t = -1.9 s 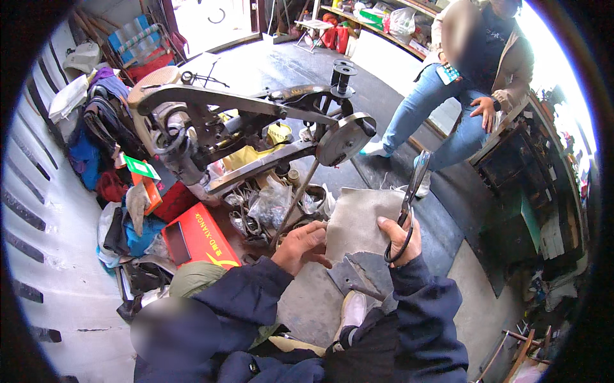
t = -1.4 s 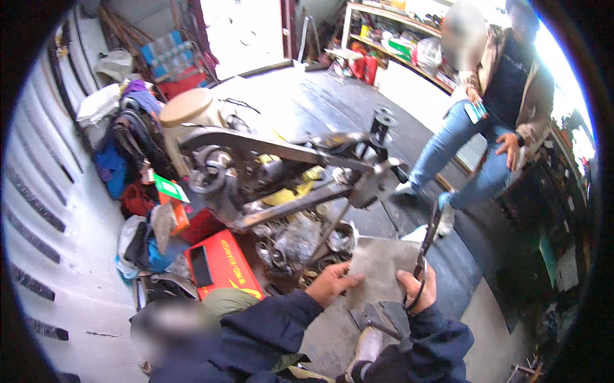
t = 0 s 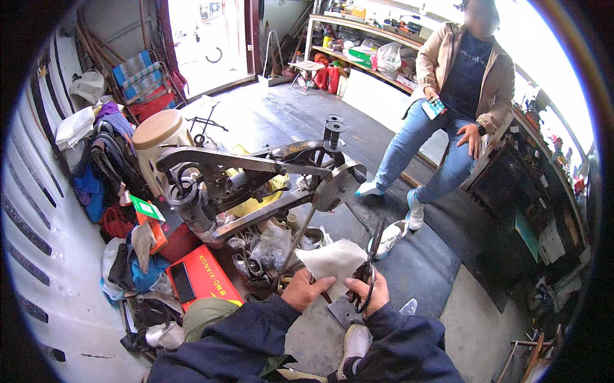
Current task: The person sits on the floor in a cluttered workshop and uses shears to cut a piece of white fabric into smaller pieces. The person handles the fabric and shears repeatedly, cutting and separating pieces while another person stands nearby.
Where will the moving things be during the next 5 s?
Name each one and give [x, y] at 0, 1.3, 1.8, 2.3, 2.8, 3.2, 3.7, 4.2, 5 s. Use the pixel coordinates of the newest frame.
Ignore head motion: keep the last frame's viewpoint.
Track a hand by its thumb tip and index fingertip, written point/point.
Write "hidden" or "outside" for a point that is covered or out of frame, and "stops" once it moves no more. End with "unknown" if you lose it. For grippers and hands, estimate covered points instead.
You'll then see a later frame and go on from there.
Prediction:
black metal shears: [369, 268] [338, 295] [366, 275] [384, 267] [370, 272] [361, 279] [328, 292] [375, 271] [387, 269]
large white fabric piece: [334, 264] [302, 250] [314, 236] [338, 271] [330, 293] [339, 291] [317, 272] [333, 275] [342, 276]
left hand: [334, 281]/[336, 266] [304, 252]/[307, 249] [313, 266]/[313, 249] [311, 273]/[324, 256] [318, 272]/[320, 260] [323, 275]/[317, 266] [329, 279]/[336, 279] [327, 288]/[336, 281] [321, 278]/[335, 269]
right hand: [347, 280]/[351, 268] [333, 305]/[332, 311] [352, 279]/[344, 285] [360, 282]/[361, 266] [351, 288]/[354, 288] [349, 291]/[358, 285] [337, 303]/[341, 288] [352, 282]/[352, 282] [362, 279]/[373, 270]

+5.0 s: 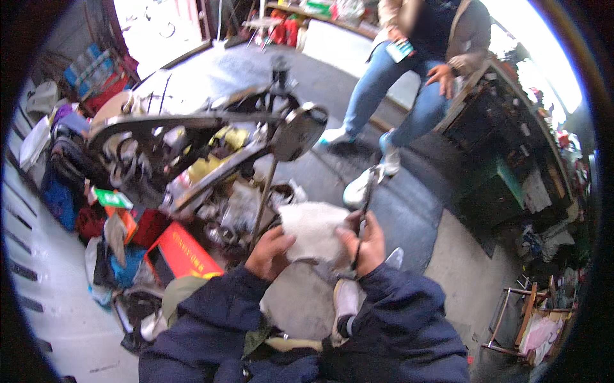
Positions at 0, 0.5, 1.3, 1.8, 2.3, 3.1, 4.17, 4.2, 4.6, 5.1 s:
black metal shears: [364, 218] [340, 233] [306, 262] [306, 261] [301, 263] [308, 263] [303, 265] [304, 265] [306, 263] [307, 260]
large white fabric piece: [315, 232] [271, 200] [276, 201] [280, 204] [280, 204] [283, 207] [282, 207] [283, 207] [287, 211] [285, 212]
left hand: [290, 237]/[306, 224] [255, 208]/[263, 191] [267, 220]/[269, 198] [271, 224]/[275, 203] [268, 224]/[269, 199] [270, 219]/[276, 202] [267, 222]/[270, 201] [267, 223]/[271, 201] [271, 223]/[277, 205] [276, 225]/[281, 208]
right hand: [337, 232]/[348, 221] [330, 242]/[324, 246] [301, 271]/[301, 284] [300, 272]/[300, 281] [295, 273]/[297, 276] [302, 274]/[304, 280] [296, 275]/[306, 280] stops

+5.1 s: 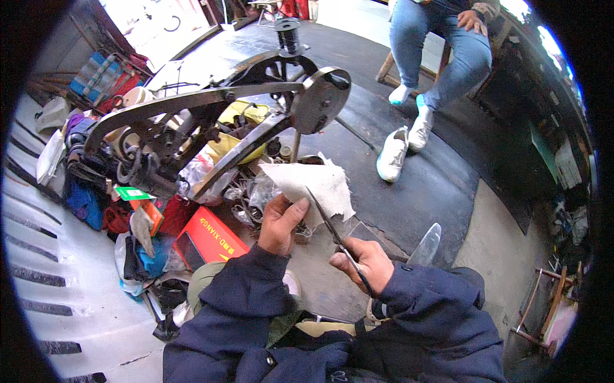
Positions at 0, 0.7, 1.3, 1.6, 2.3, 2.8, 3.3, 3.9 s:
black metal shears: [338, 241] [390, 219] [383, 215] [376, 226] [346, 241] [351, 236] [352, 232] [357, 234]
large white fabric piece: [312, 189] [347, 234] [354, 225] [351, 221] [336, 176] [361, 197] [358, 198] [357, 203]
left hand: [302, 204]/[307, 184] [339, 249]/[351, 244] [339, 228]/[337, 229] [333, 219]/[341, 218] [290, 193]/[305, 186] [315, 209]/[328, 203] [321, 206]/[331, 208] [327, 209]/[337, 212]
right hand: [327, 259]/[340, 259] [363, 229]/[377, 211] [360, 229]/[376, 220] [359, 225]/[377, 212] [342, 252]/[344, 264] [344, 243]/[346, 259] [346, 244]/[349, 257] [349, 246]/[355, 256]

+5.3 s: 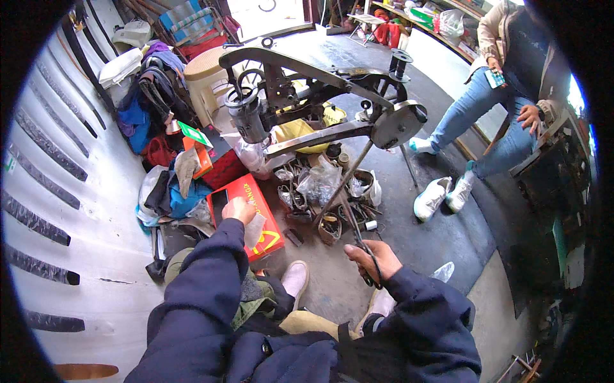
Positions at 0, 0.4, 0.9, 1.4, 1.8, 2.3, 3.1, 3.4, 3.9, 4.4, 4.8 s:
black metal shears: [359, 241] [360, 263] [353, 241] [362, 249] [344, 269] [343, 263] [344, 266] [348, 266] stops
small white fabric patch: hidden [348, 253] [329, 255] [332, 257] [328, 235] [328, 231] [327, 234] [325, 233] [331, 241] stops
left hand: [254, 204]/[249, 205] [341, 255]/[335, 247] [324, 261]/[321, 262] [329, 258]/[326, 255] [324, 235]/[327, 237] [325, 233]/[326, 235] [324, 232]/[326, 236] [323, 232]/[326, 235] [331, 239]/[331, 242] stops
right hand: [347, 247]/[355, 262] [341, 256]/[357, 258] [334, 252]/[341, 245] [343, 252]/[350, 245] [334, 271]/[331, 271] [329, 269]/[335, 271] [329, 274]/[336, 266] [335, 274]/[343, 277] [333, 278]/[343, 279] [336, 278]/[345, 280] [335, 279]/[345, 285]

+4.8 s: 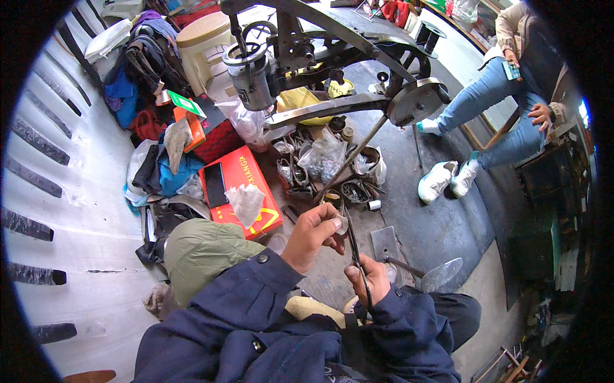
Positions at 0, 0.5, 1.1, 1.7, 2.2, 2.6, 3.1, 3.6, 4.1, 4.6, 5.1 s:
black metal shears: [356, 257] [366, 259] [396, 247] [357, 256] [358, 259] [357, 259] [358, 258] [358, 257] [392, 246] [395, 246] [357, 259]
small white fabric patch: [341, 225] [341, 226] [363, 248] [347, 229] [346, 230] [344, 227] [347, 229] [346, 227] [357, 253] [361, 252] [348, 229]
left hand: [339, 222]/[340, 224] [339, 219]/[341, 225] [359, 249]/[357, 251] [344, 226]/[343, 228] [344, 226]/[344, 228] [341, 221]/[342, 226] [350, 232]/[351, 239] [347, 227]/[350, 237] [359, 255]/[354, 262] [361, 255]/[359, 256] [348, 230]/[346, 233]
right hand: [343, 268]/[352, 273] [348, 264]/[357, 268] [369, 250]/[372, 246] [349, 262]/[343, 264] [347, 264]/[348, 269] [345, 266]/[348, 273] [348, 262]/[349, 267] [348, 265]/[350, 273] [368, 251]/[370, 248] [373, 248]/[372, 248] [350, 261]/[343, 266]

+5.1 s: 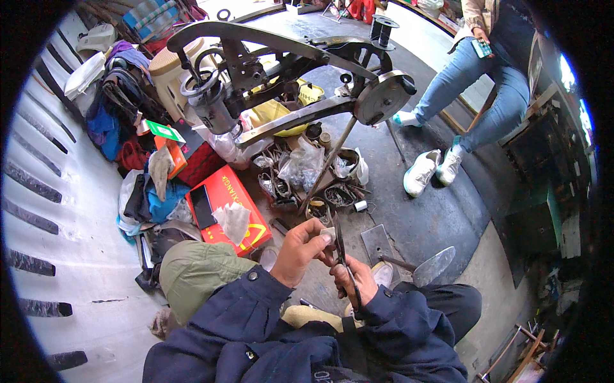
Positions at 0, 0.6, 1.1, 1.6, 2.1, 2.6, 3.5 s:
black metal shears: [343, 262] [343, 263] [344, 265] [343, 260] [342, 261] [344, 262] [342, 244]
small white fabric patch: [328, 235] [327, 236] [325, 235] [327, 236] [325, 234] [325, 234] [353, 277]
left hand: [327, 236]/[327, 239] [326, 236]/[327, 239] [324, 234]/[326, 238] [327, 234]/[328, 241] [323, 231]/[326, 239] [324, 231]/[326, 238] [356, 276]/[354, 283]
right hand: [335, 266]/[331, 271] [333, 268]/[336, 274] [333, 270]/[335, 271] [334, 269]/[337, 273] [332, 273]/[339, 278] [332, 272]/[342, 279] [334, 252]/[342, 252]

